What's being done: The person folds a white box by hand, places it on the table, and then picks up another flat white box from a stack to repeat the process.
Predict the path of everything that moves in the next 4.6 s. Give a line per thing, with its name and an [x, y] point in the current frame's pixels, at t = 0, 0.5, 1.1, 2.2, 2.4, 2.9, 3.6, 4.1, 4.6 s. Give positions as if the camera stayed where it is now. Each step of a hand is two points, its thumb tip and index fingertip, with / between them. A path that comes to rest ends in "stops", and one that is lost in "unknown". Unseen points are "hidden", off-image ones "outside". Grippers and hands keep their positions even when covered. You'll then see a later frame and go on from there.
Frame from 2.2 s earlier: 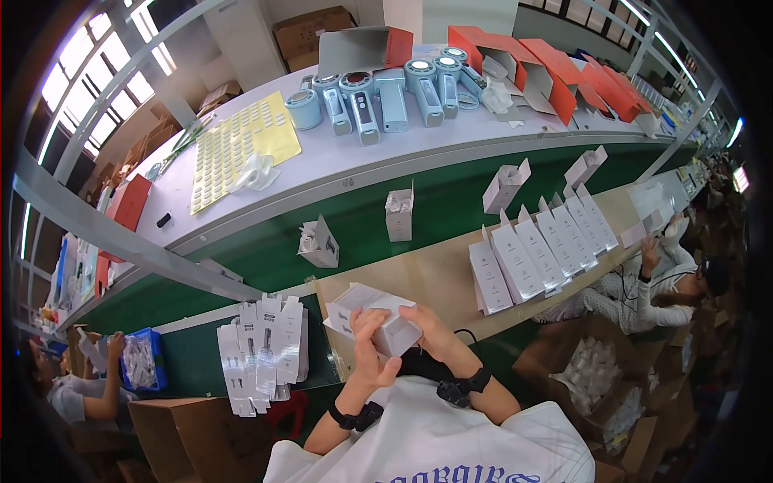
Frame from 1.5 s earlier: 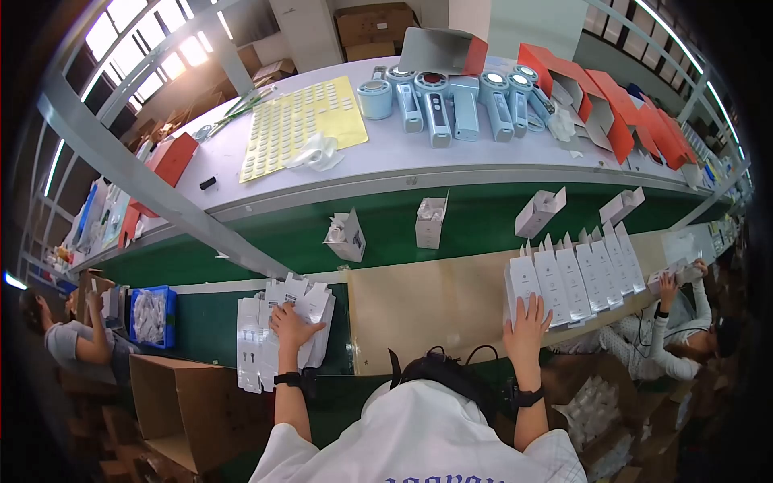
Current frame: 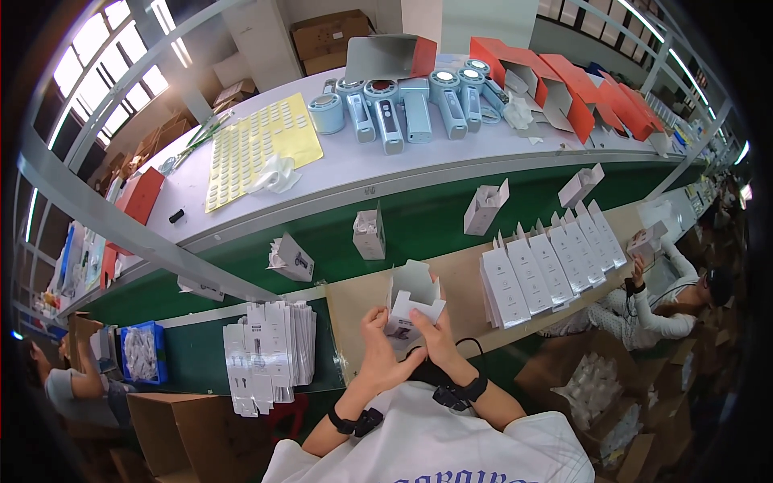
white product box: [412, 302] [406, 318] [403, 324] [401, 332] [400, 323] [479, 298] [476, 305] stops
white product box: hidden hidden hidden hidden hidden [272, 337] [272, 344] [343, 350] [352, 350]
left hand: [406, 341]/[381, 310] [390, 329]/[377, 304] [387, 328]/[384, 311] [385, 328]/[387, 310] [408, 350]/[400, 320] [297, 340]/[263, 329] [296, 345]/[255, 331] [375, 381]/[341, 326] [377, 375]/[338, 326]
right hand: [414, 313]/[422, 280] [419, 314]/[416, 291] [417, 316]/[410, 291] [421, 313]/[410, 300] [419, 318]/[410, 308] [467, 328]/[472, 306] [405, 333]/[403, 316] [392, 341]/[376, 332] [393, 334]/[378, 323]

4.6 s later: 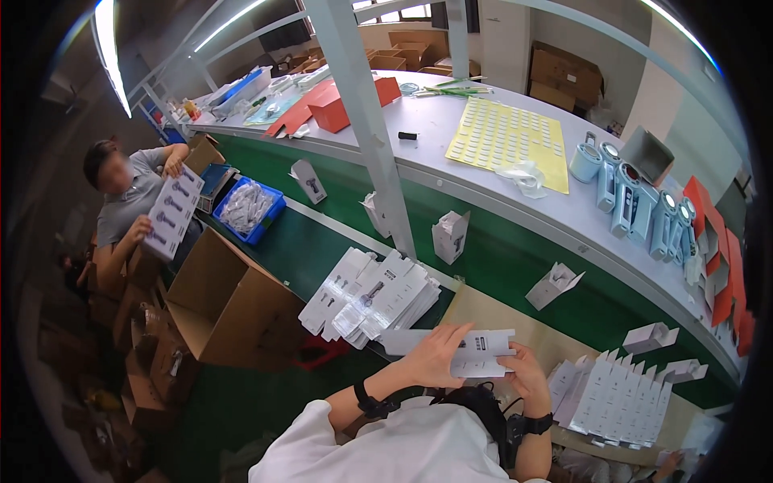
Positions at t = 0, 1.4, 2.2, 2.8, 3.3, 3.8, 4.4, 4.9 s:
white product box: [459, 351] [438, 359] [487, 343] [486, 348] [474, 345] [472, 340] [479, 351] [487, 349]
left hand: [461, 385]/[469, 326] [436, 405]/[471, 349] [484, 365]/[473, 327] [477, 358]/[478, 327] [458, 350]/[466, 320] [458, 341]/[462, 322] [470, 342]/[480, 338] [478, 345]/[490, 331]
right hand: [498, 364]/[492, 347] [465, 385]/[463, 366] [505, 372]/[506, 345] [490, 357]/[503, 335] [477, 355]/[496, 328] [481, 346]/[493, 324] [486, 352]/[491, 332] [487, 350]/[501, 333]

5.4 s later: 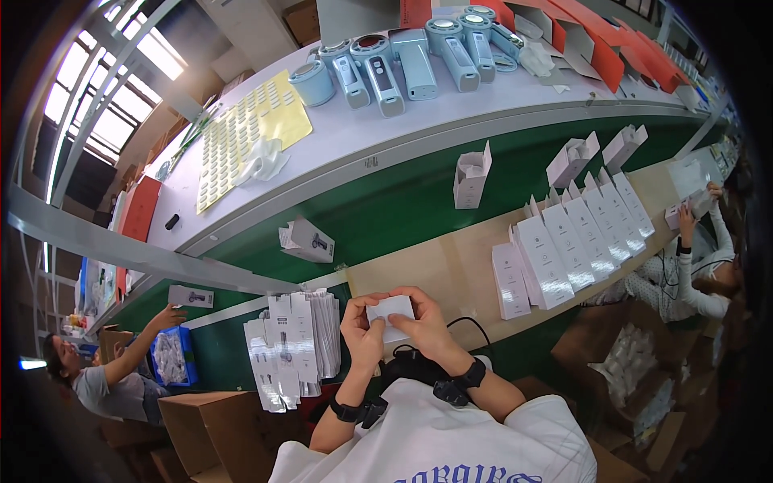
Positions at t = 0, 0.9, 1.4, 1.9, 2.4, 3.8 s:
white product box: [390, 318] [385, 320] [392, 321] [387, 324] [384, 315] [510, 279]
white product box: hidden hidden hidden hidden [305, 335] [364, 337]
left hand: [381, 319]/[374, 304] [364, 317]/[371, 304] [399, 343]/[375, 290] [401, 349]/[375, 299] [417, 362]/[399, 316] [391, 372]/[373, 320]
right hand: [392, 318]/[391, 293] [391, 314]/[385, 286] [397, 315]/[391, 290] [392, 319]/[387, 293] [412, 306]/[399, 294] [403, 334]/[389, 321]

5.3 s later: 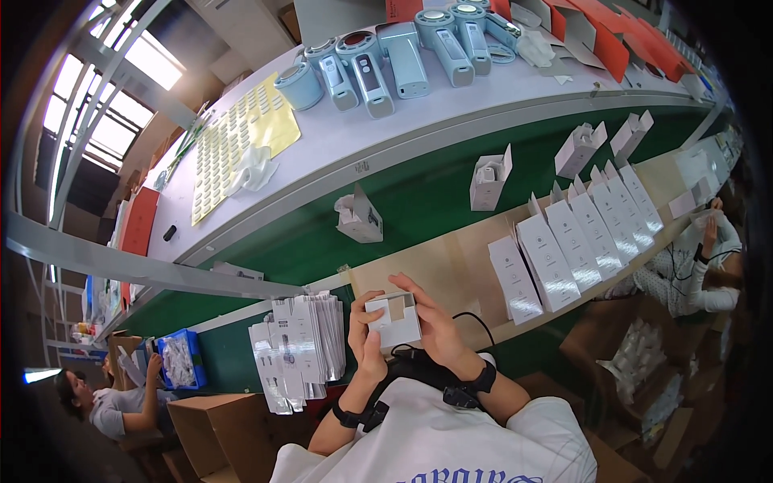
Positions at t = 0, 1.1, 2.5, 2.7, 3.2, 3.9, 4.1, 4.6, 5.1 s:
white product box: [393, 320] [394, 331] [424, 292] [427, 268] [424, 263] [411, 310] [424, 311] [487, 287] [491, 292]
left hand: [381, 326]/[374, 311] [385, 325]/[382, 306] [399, 344]/[390, 316] [419, 341]/[413, 316] [412, 308]/[401, 295] [395, 330]/[393, 299] [405, 328]/[415, 300] [312, 323]/[285, 311] [324, 339]/[282, 324]
right hand: [413, 314]/[402, 277] [399, 323]/[396, 300] [442, 314]/[447, 305] [439, 302]/[447, 304] [411, 267]/[433, 246] [429, 309]/[409, 284] [441, 328]/[426, 294] [466, 297]/[469, 276] [448, 299]/[450, 288]

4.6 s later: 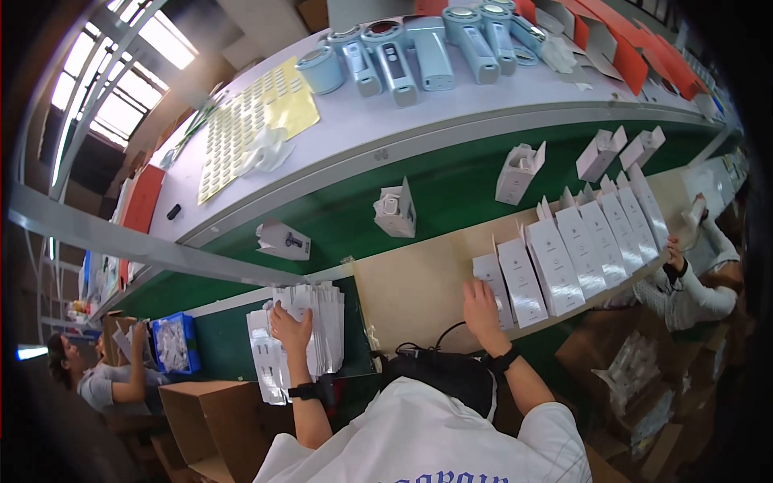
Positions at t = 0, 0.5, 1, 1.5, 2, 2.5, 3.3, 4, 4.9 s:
white product box: [294, 328] [294, 329] [378, 327] [382, 303] [408, 303] [400, 316] [400, 318] [405, 323] [526, 268]
white product box: hidden hidden hidden hidden hidden hidden hidden [310, 337] [296, 324]
left hand: [311, 315]/[284, 301] [322, 331]/[281, 314] [396, 364]/[377, 304] [388, 343]/[354, 295] [398, 326]/[374, 293] [382, 323]/[375, 295] [392, 322]/[385, 300] [387, 319]/[384, 300] [316, 327]/[282, 312]
right hand: [469, 297]/[473, 275] [451, 297]/[453, 286] [417, 324]/[402, 310] [427, 293]/[407, 288] [416, 315]/[419, 273] [417, 307]/[408, 275] [404, 316]/[405, 290] [423, 299]/[407, 285] [515, 310]/[524, 286]

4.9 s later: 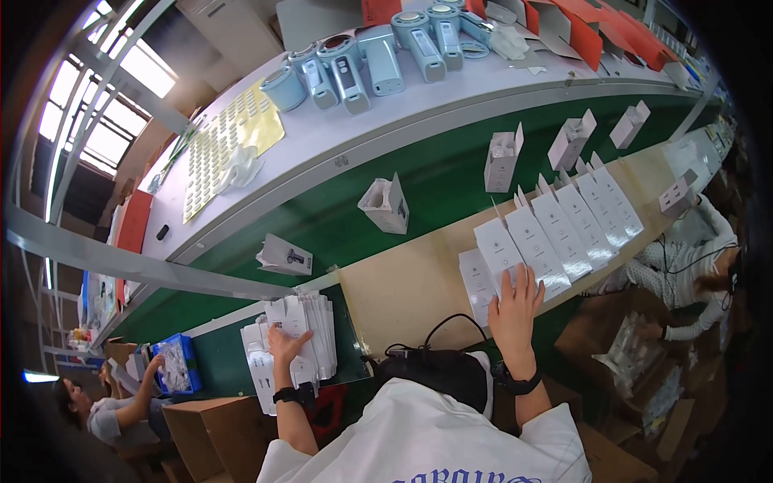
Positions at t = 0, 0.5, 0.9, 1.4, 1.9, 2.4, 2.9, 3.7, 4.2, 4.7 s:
white product box: [290, 336] [353, 331] [364, 331] [378, 300] [369, 303] [370, 310] [373, 313] [373, 314] [378, 318] [379, 325]
left hand: [309, 336]/[274, 324] [380, 364]/[353, 305] [385, 364]/[359, 305] [382, 323]/[344, 297] [359, 313]/[343, 292] [353, 311]/[352, 295] [363, 316]/[360, 295] [364, 315]/[355, 290] [387, 333]/[362, 282] [402, 359]/[367, 304]
right hand: [498, 301]/[504, 276] [398, 329]/[382, 314] [397, 325]/[384, 314] [390, 309]/[397, 269] [384, 313]/[383, 266] [381, 307]/[372, 273] [383, 314]/[370, 286] [381, 310]/[368, 288] [389, 297]/[374, 274] [391, 292]/[370, 272]

